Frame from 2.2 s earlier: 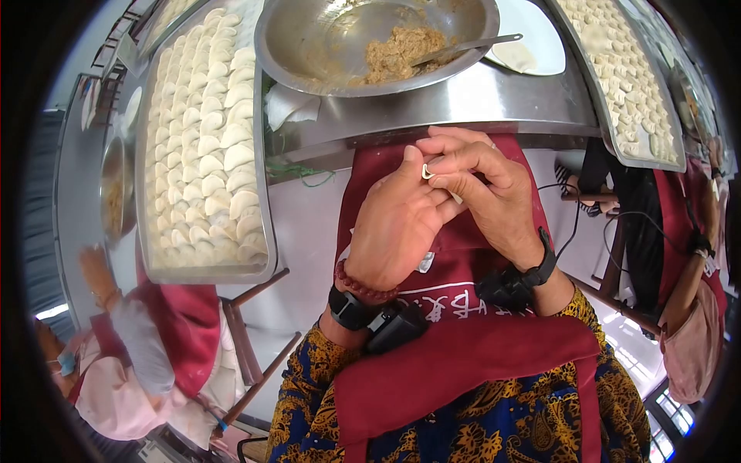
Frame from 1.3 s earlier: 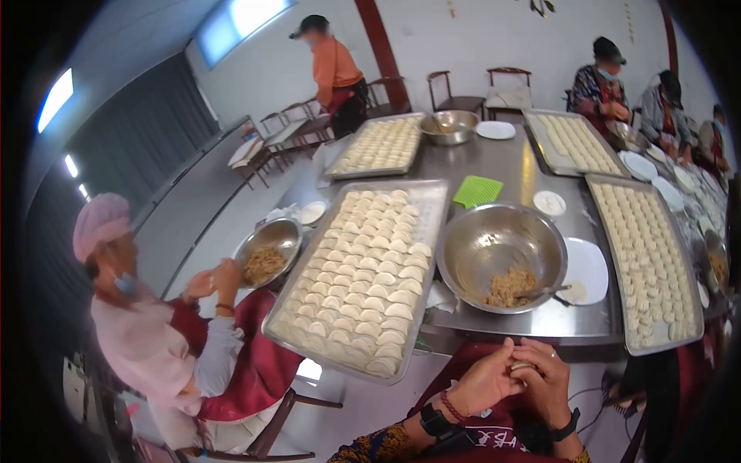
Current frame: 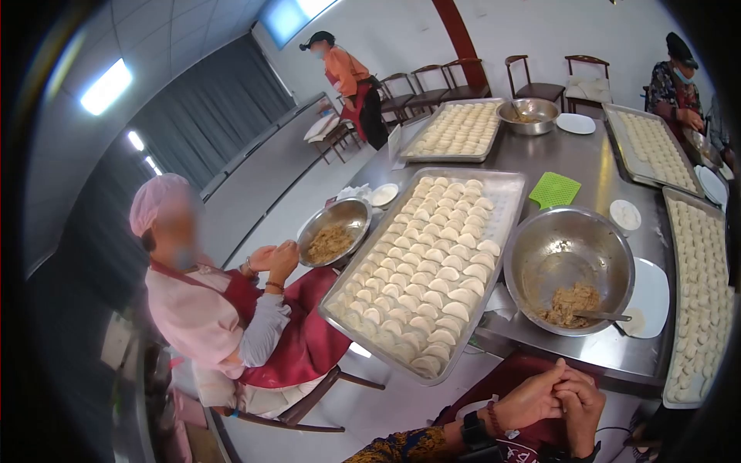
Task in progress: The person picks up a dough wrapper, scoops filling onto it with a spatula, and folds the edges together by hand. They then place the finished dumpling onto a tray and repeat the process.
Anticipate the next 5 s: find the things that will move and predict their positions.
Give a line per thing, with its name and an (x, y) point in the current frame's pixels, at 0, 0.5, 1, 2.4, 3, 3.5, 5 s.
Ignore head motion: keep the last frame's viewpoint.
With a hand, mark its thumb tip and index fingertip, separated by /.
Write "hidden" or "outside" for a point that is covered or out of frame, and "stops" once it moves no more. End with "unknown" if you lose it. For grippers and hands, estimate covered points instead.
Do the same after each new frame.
pleated dumpling: hidden hidden (562, 393) (563, 382) (556, 389) (561, 388) (570, 434)
left hand: (560, 360)/(586, 376) (555, 359)/(576, 372) (559, 356)/(577, 371) (551, 355)/(572, 365) (551, 359)/(572, 369) (551, 358)/(570, 369) (568, 394)/(594, 407)
right hand: (561, 396)/(559, 388) (564, 389)/(561, 382) (566, 389)/(563, 384) (570, 385)/(566, 377) (568, 387)/(564, 382) (573, 387)/(572, 378) (581, 444)/(584, 436)

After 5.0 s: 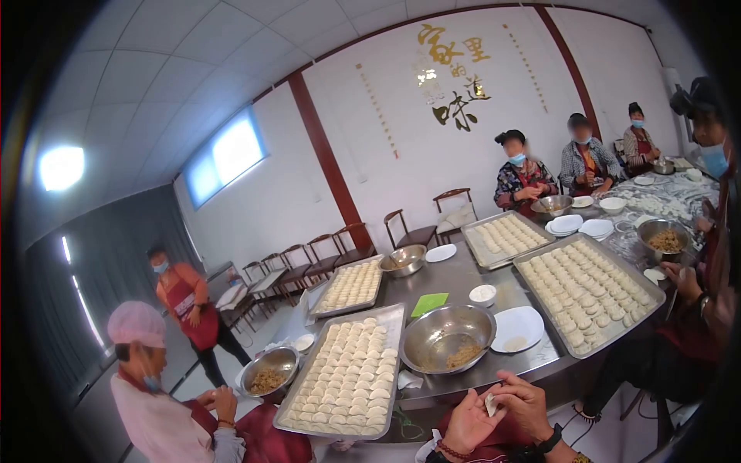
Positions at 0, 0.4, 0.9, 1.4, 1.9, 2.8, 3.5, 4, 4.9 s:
pleated dumpling: (491, 404) (489, 405) (492, 406) (483, 414) hidden hidden (475, 401) (477, 390) (481, 399)
left hand: (472, 389)/(498, 384) (469, 392)/(495, 386) (468, 394)/(498, 387) (465, 395)/(486, 394) (463, 395)/(481, 395) (458, 389)/(477, 389) (457, 393)/(470, 387) (458, 382)/(478, 378) (468, 382)/(487, 382)
right hand: (500, 399)/(495, 393) (502, 399)/(498, 393) (505, 401)/(498, 394) (493, 409)/(486, 407) (475, 419)/(474, 415) (477, 406)/(476, 407) (488, 399)/(484, 395) (487, 386)/(484, 379) (485, 395)/(487, 394)

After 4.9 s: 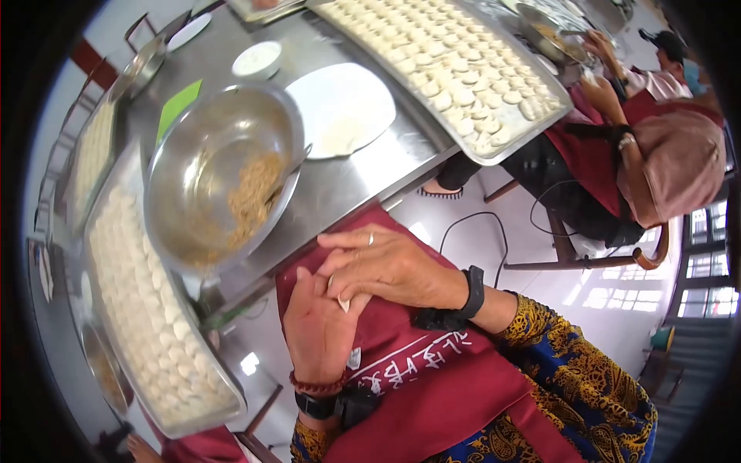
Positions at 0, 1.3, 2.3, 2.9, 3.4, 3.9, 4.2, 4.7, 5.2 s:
pleated dumpling: (343, 301) (359, 253) (375, 273) (385, 268) (384, 268) (400, 277) (402, 291) (408, 300) (416, 296)
left hand: (295, 271)/(333, 253) (324, 239)/(363, 233) (331, 245)/(379, 242) (350, 242)/(388, 238) (351, 243)/(387, 239) (350, 244)/(403, 242) (361, 247)/(411, 246) (364, 248)/(414, 254) (368, 245)/(421, 255)
right hand: (347, 292)/(348, 286) (370, 252)/(373, 250) (454, 203)/(450, 194) (498, 138)/(496, 134) (495, 141)/(493, 137) (427, 281)/(418, 270) (422, 292)/(428, 284) (428, 299)/(432, 291) (437, 297)/(434, 287)

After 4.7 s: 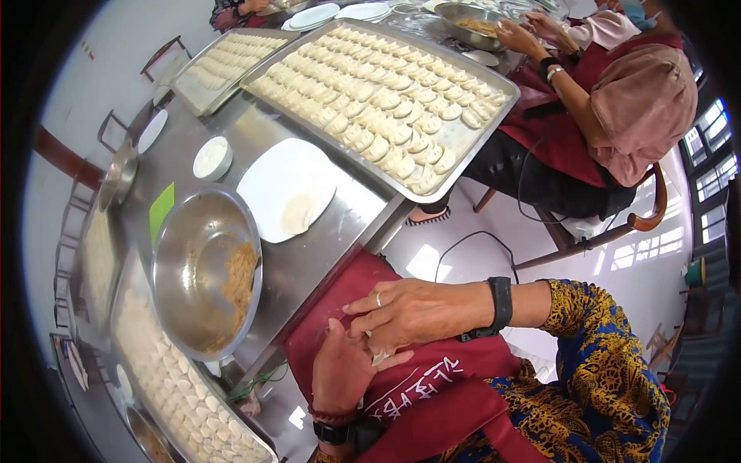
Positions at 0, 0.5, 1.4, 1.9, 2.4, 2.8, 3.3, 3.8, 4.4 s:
pleated dumpling: (377, 351) (384, 347) (447, 123) (446, 131) (466, 120) stops
round dough wrapper: (298, 213) (298, 213) (298, 213) (298, 213) (298, 213) (290, 215) (305, 317) (295, 342) (293, 345)
left hand: (329, 316)/(381, 306) (332, 312)/(388, 306) (340, 309)/(381, 306) (340, 310)/(378, 306) (318, 324)/(354, 315) (308, 330)/(339, 319) (278, 334)/(310, 308) (267, 354)/(276, 326) (263, 357)/(275, 331)
right hand: (392, 348)/(396, 340) (401, 345)/(397, 336) (453, 127)/(451, 124) (454, 127)/(450, 121) (327, 231)/(313, 213) (304, 220)/(302, 214) (302, 292)/(296, 301) (302, 339)/(303, 333) (304, 340)/(302, 340)

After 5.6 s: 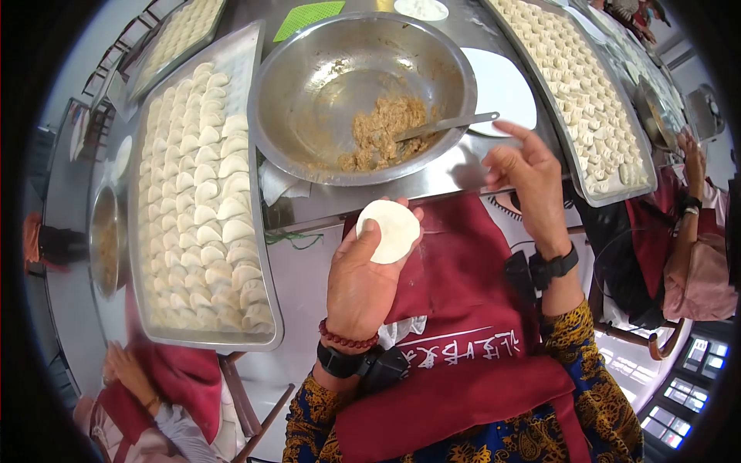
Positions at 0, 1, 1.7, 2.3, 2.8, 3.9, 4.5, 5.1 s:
round dough wrapper: (388, 231) (356, 216) (340, 209) (341, 227) hidden (331, 206) (330, 224) (332, 231)
flat metal spatula: (446, 125) (405, 127) (410, 142) (379, 231) (375, 231) (388, 163) (374, 225) (405, 235)
left hand: (371, 222)/(391, 205) (320, 205)/(354, 188) (297, 195)/(335, 170) (288, 217)/(340, 194) unknown
right hand: (493, 149)/(487, 139) (416, 119)/(411, 114) (431, 129)/(420, 131) (425, 270)/(418, 256) (422, 274)/(416, 255) (419, 163)/(407, 154) (427, 256)/(419, 243) (459, 263)/(455, 250)

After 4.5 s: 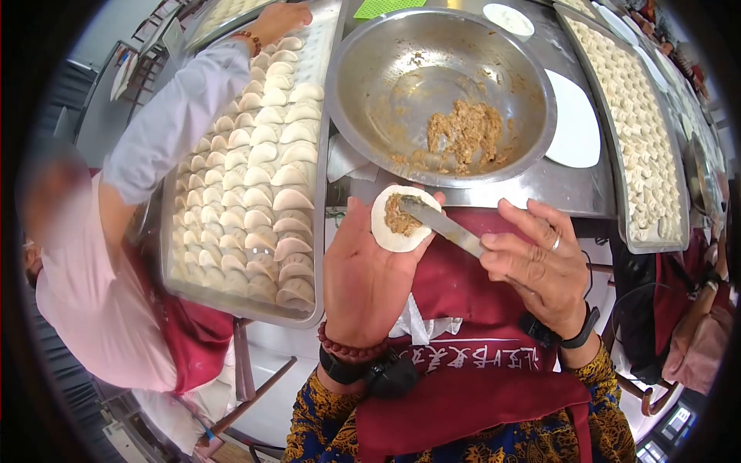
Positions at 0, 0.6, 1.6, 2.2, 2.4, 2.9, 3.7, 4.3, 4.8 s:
round dough wrapper: (404, 218) (407, 226) (468, 247) (479, 262) (485, 262) (484, 258) (473, 250) (480, 254) (469, 264)
flat metal spatula: (447, 228) (476, 244) (521, 159) stops
left hand: (353, 200)/(407, 184) (377, 213)/(420, 203) (426, 218)/(472, 217) (443, 233)/(485, 224) (470, 249)/(492, 228) (497, 274)/(498, 231) (452, 256)/(466, 218) (458, 263)/(478, 229) (474, 274)/(478, 234)
right hand: (493, 270)/(491, 256) (521, 283)/(521, 270) (538, 234)/(548, 203) (502, 275)/(505, 266) (508, 265)/(510, 261) (505, 253)/(508, 247) (502, 259)/(485, 233) (503, 247)/(497, 232) (494, 259)/(493, 242)

